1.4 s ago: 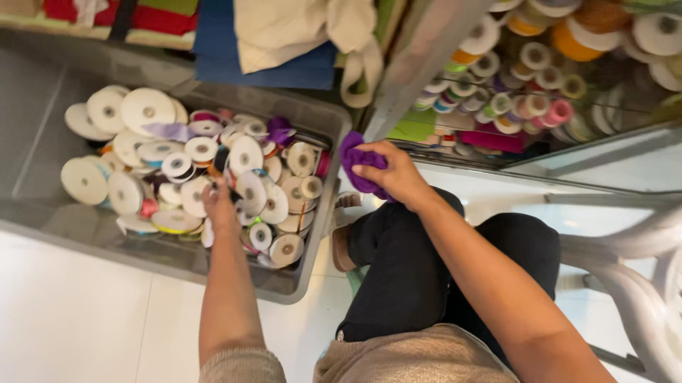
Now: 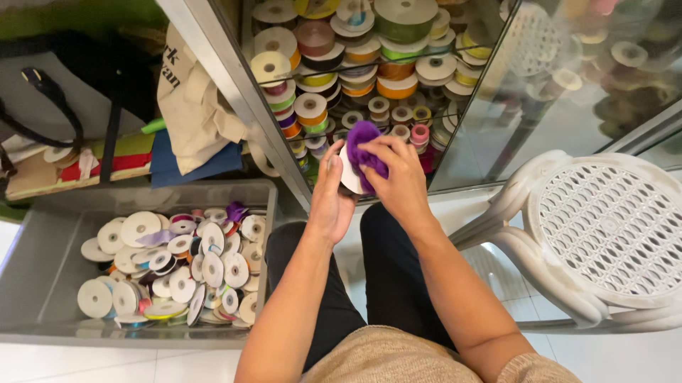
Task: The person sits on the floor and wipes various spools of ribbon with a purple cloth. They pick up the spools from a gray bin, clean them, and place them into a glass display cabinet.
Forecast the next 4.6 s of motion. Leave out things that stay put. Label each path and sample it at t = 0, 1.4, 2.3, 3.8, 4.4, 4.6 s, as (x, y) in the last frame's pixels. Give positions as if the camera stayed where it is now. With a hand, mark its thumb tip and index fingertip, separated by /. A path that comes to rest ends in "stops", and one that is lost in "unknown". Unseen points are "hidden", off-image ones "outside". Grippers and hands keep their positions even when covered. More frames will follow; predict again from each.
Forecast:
purple cloth: (368, 151) (356, 121) (360, 143) (334, 147) (358, 146) (349, 142)
black ribbon spool: (354, 170) (347, 135) (341, 148) (335, 171) (342, 157) (344, 163)
left hand: (335, 157)/(341, 142) (333, 118)/(341, 109) (322, 133)/(332, 127) (319, 149)/(332, 145) (320, 145)/(338, 140) (325, 148)/(342, 145)
right hand: (364, 167)/(360, 147) (354, 136)/(354, 113) (356, 154)/(355, 140) (336, 160)/(331, 145) (357, 157)/(353, 142) (348, 156)/(343, 140)

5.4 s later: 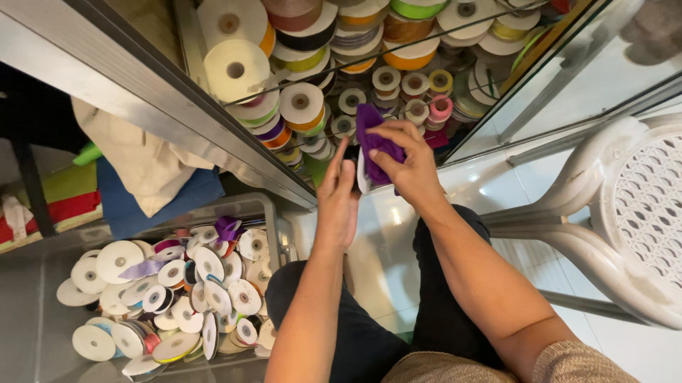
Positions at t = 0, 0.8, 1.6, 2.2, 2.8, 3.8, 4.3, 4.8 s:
purple cloth: (377, 144) (348, 118) (339, 121) (345, 139) (301, 212) (286, 224) (247, 235) (242, 269)
black ribbon spool: (363, 169) (305, 101) (289, 83) hidden hidden hidden hidden hidden
glittery orange ribbon spool: hidden hidden hidden hidden hidden (167, 276) (136, 260) (82, 297)
left hand: (349, 160)/(345, 139) (329, 101)/(315, 86) (315, 105)/(307, 87) (333, 125)/(317, 93) (209, 265)/(210, 252) (170, 273)/(142, 299) (135, 274)/(129, 270) (80, 325)/(56, 292)
right hand: (372, 153)/(369, 132) (343, 107)/(342, 90) (333, 111)/(333, 91) (331, 126)/(334, 103) (298, 212)/(291, 195) (283, 229)/(275, 216) (247, 245)/(235, 227) (240, 279)/(229, 251)

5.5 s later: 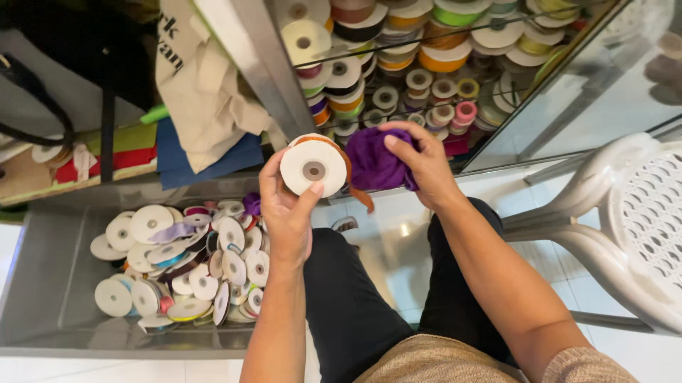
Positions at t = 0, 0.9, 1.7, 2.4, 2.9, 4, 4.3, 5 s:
purple cloth: (379, 160) (454, 138) (491, 99) (515, 96) (519, 98) (511, 99) (509, 95) (499, 102)
glittery orange ribbon spool: (314, 169) (441, 101) (493, 45) outside outside outside stops
left hand: (319, 182)/(283, 149) (420, 121)/(393, 113) (488, 66)/(454, 57) outside outside (529, 5)/outside outside outside
right hand: (380, 139)/(376, 122) (454, 115)/(460, 99) (503, 71)/(511, 63) (537, 77)/(538, 70) (535, 76)/(533, 71) (529, 74)/(527, 69) (528, 74)/(524, 67) (514, 79)/(510, 73)

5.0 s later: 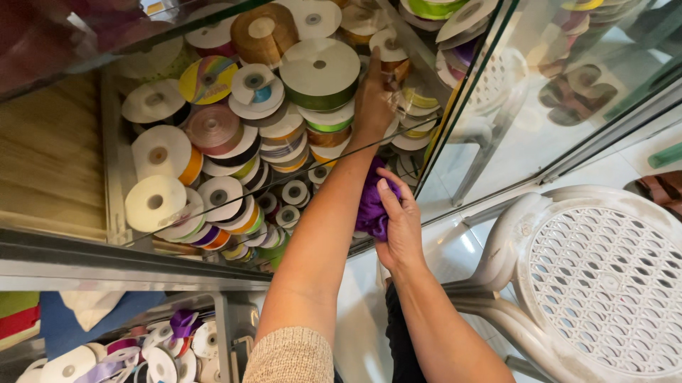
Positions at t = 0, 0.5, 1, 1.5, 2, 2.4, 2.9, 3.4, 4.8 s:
purple cloth: (375, 203) (344, 225) (291, 241) (280, 288) (304, 276) (278, 305) (264, 311) outside outside
left hand: (396, 85)/(375, 48) (366, 154)/(364, 146) (209, 349)/(210, 330) outside outside outside outside outside outside
right hand: (380, 182)/(380, 171) (347, 192)/(349, 184) (307, 221)/(309, 216) (284, 278)/(279, 263) (298, 265)/(301, 257) (275, 302)/(272, 292) (260, 308)/(258, 298) outside/(150, 376) (226, 372)/(198, 333)

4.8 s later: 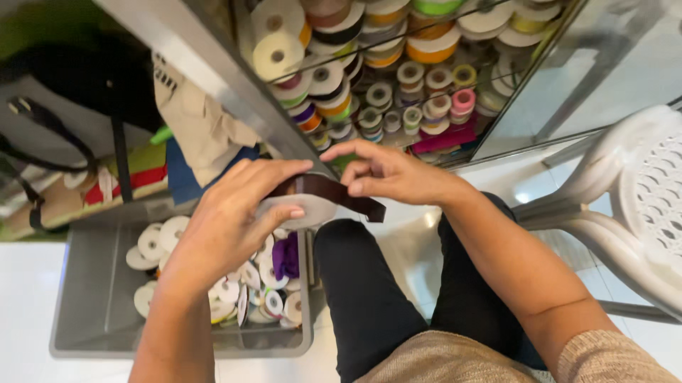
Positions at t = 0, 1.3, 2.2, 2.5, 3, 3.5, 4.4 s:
dark brown ribbon spool: (297, 205) (371, 138) (339, 150) (335, 155) (338, 147) (351, 133) (380, 137)
left hand: (304, 209)/(308, 168) (350, 138)/(328, 116) (328, 159)/(324, 132) (321, 162)/(315, 135) (318, 156)/(298, 131) (339, 143)/(317, 128) (364, 143)/(343, 116)
right hand: (349, 187)/(323, 159) (395, 141)/(399, 118) (407, 137)/(408, 120) (402, 139)/(401, 128) (379, 151)/(376, 147) (374, 156)/(389, 128) (394, 128)/(391, 103)

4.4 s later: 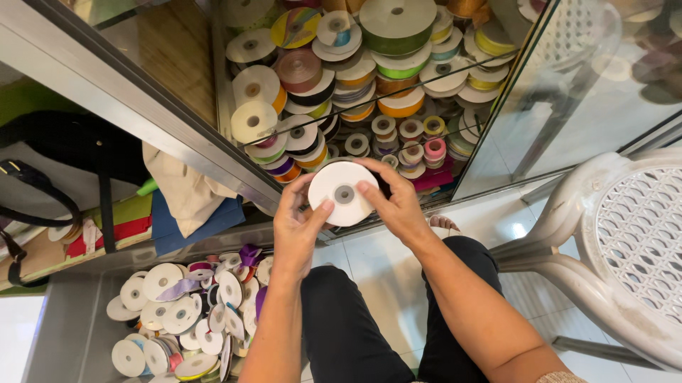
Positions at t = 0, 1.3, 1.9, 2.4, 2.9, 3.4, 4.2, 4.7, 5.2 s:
purple cloth: (261, 305) (261, 305) (261, 305) (261, 305) (261, 305) (261, 305) (224, 292) (212, 292) (233, 302)
dark brown ribbon spool: (343, 195) (301, 63) (289, 47) (285, 46) hidden hidden hidden hidden hidden
left hand: (330, 199)/(311, 173) (323, 111)/(296, 92) (310, 91)/(295, 72) (320, 98)/(302, 77) (283, 241)/(282, 221) (270, 310)/(248, 295) (229, 304)/(215, 301) (209, 303)/(192, 300) (246, 315)/(232, 300)
right hand: (357, 184)/(354, 161) (326, 68)/(333, 57) (317, 80)/(318, 58) (315, 92)/(313, 61) (300, 211)/(297, 200) (240, 286)/(235, 276) (222, 266)/(242, 254) (222, 260)/(216, 290) (223, 302)/(227, 294)

